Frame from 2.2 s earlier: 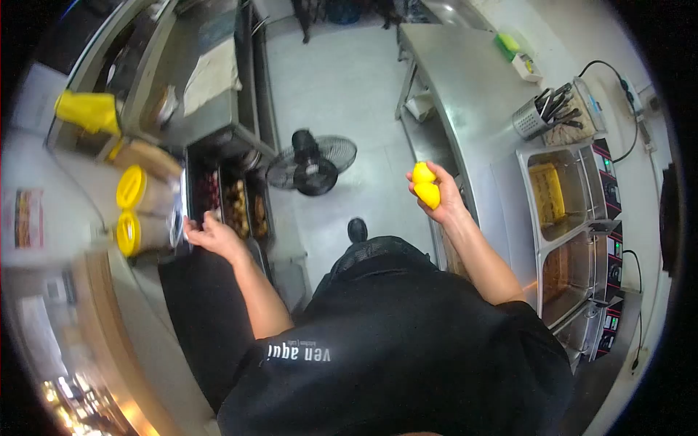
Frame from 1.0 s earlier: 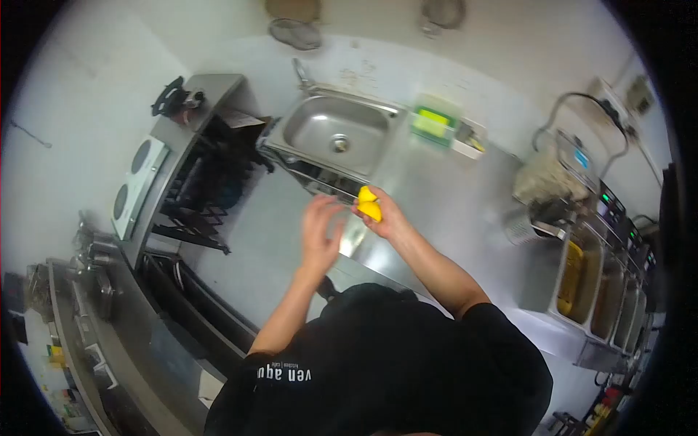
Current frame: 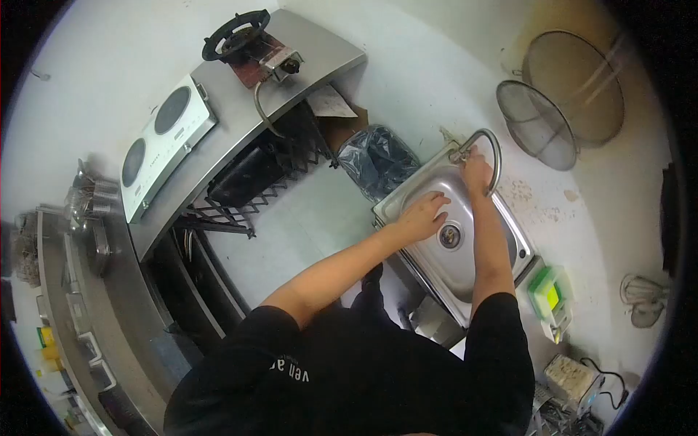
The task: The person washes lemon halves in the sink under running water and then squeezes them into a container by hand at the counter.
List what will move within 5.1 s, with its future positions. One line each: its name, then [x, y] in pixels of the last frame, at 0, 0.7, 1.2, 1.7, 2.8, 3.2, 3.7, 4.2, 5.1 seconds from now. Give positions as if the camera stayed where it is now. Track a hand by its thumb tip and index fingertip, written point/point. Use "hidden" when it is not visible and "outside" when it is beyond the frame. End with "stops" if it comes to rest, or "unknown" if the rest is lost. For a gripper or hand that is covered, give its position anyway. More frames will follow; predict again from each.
yellow lemon half: hidden hidden hidden hidden [449, 203] [459, 198] [448, 223] [340, 271] [191, 321]
yellow lemon half: hidden hidden hidden hidden [448, 216] [449, 212] [445, 236] hidden hidden
left hand: [445, 216]/[448, 202] [459, 191]/[461, 175] [464, 185]/[459, 179] [476, 199]/[475, 195] [473, 177]/[473, 171] [477, 165]/[478, 159] [462, 188]/[468, 183] [281, 252]/[279, 237] outside
right hand: [466, 164]/[474, 147] [464, 155]/[471, 146] [460, 183]/[469, 175] [466, 201]/[458, 195] [455, 196]/[456, 196] [454, 194]/[459, 191] [451, 214]/[450, 210] [439, 228]/[439, 223] [180, 321]/[185, 319]

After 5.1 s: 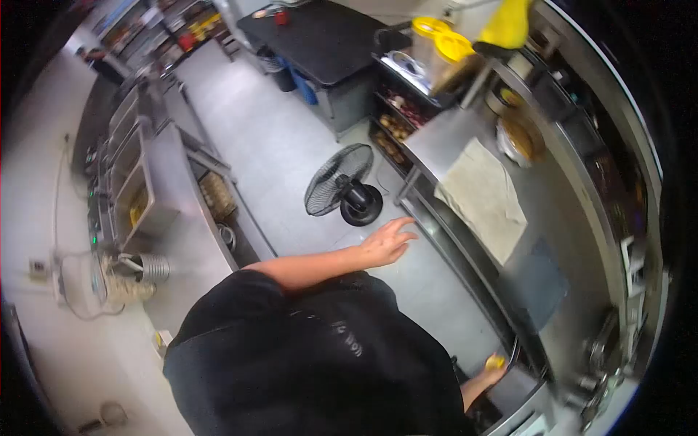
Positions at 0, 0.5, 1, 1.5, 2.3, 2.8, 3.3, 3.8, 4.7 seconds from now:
yellow lemon half: [496, 361] [479, 189] [476, 173] [381, 67] outside outside outside outside outside
yellow lemon half: hidden hidden [470, 178] [378, 72] [277, 3] outside outside outside outside
left hand: [406, 247]/[416, 238] [257, 182]/[258, 172] [247, 113]/[247, 105] [218, 62]/[219, 57] outside outside outside outside outside
right hand: [506, 364]/[504, 359] [472, 187]/[478, 184] [486, 171]/[479, 167] [389, 62]/[383, 59] outside outside outside outside outside

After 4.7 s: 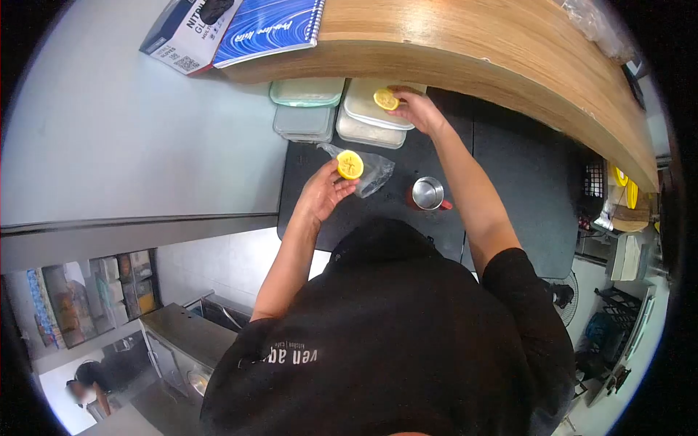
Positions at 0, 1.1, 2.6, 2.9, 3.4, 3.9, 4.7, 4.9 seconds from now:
yellow lemon half: [349, 165] [433, 196] [428, 191] stops
left hand: [336, 160]/[349, 163] [415, 189]/[413, 178] [415, 197]/[414, 191] [417, 203]/[416, 197] [422, 206]/[417, 192] [426, 207]/[423, 190] [422, 201]/[424, 185] [421, 199]/[422, 185]
right hand: [393, 91]/[387, 89] [437, 207]/[438, 185] [427, 201]/[427, 180] [423, 200]/[422, 181] [420, 195]/[430, 190] [425, 200]/[427, 184] [429, 196]/[431, 181] [427, 192]/[432, 184]

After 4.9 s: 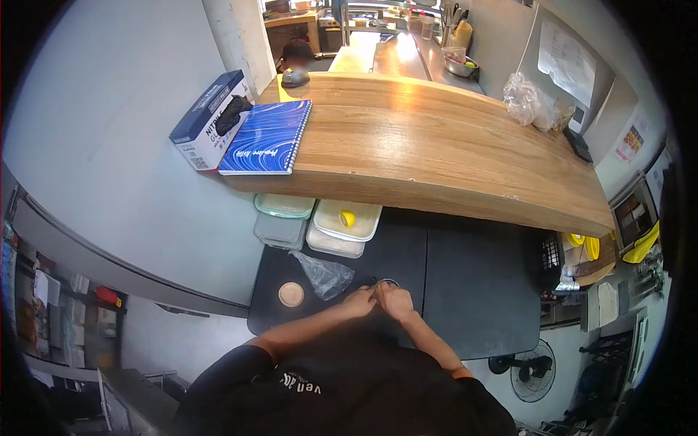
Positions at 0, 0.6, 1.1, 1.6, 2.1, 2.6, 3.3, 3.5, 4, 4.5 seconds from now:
left hand: [374, 299]/[376, 287] [376, 300]/[374, 285] [382, 291]/[381, 280] [380, 287]/[378, 287] [370, 292]/[367, 283] [380, 301]/[384, 281] [391, 301]/[387, 300] [388, 303]/[385, 296] [383, 302]/[382, 291] [378, 297]/[382, 289]
right hand: [379, 292]/[384, 285] [378, 283]/[389, 289] [388, 285]/[386, 285] [395, 289]/[394, 280] [394, 291]/[394, 287] [393, 288]/[396, 291] [392, 296]/[387, 292] [388, 295]/[387, 290] [383, 289]/[389, 282] [381, 295]/[387, 279]

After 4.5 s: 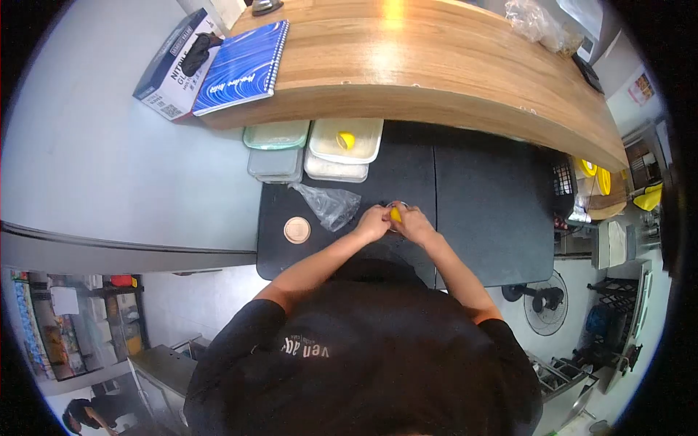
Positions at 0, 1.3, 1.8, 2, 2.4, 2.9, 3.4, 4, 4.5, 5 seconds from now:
left hand: [389, 223]/[393, 213] [388, 221]/[393, 212] [389, 219]/[393, 212] [389, 218]/[393, 211] [390, 221]/[394, 212] [408, 232]/[396, 198] [404, 230]/[397, 210] [395, 226]/[392, 210] stops
right hand: [392, 221]/[397, 202] [397, 224]/[396, 208] [392, 217]/[399, 215] [391, 219]/[400, 213] [391, 218]/[400, 216] [400, 198]/[396, 212] [399, 204]/[396, 217] [408, 213]/[409, 207] [408, 215]/[408, 210] [403, 215]/[403, 211]

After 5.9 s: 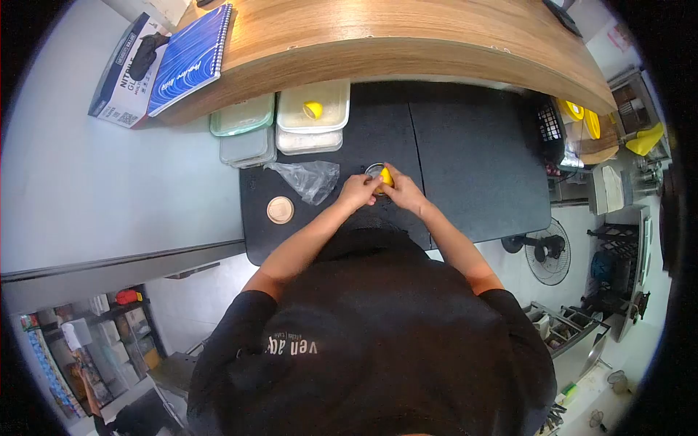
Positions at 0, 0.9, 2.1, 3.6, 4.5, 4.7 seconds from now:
left hand: [381, 178]/[377, 185] [370, 182]/[365, 163] [385, 188]/[376, 164] [380, 192]/[372, 170] [376, 186]/[367, 180] [374, 188]/[366, 175]
right hand: [381, 186]/[388, 161] [372, 173]/[377, 166] [383, 162]/[376, 174] [389, 177]/[384, 178] [378, 179]/[382, 161] [374, 178]/[378, 163]

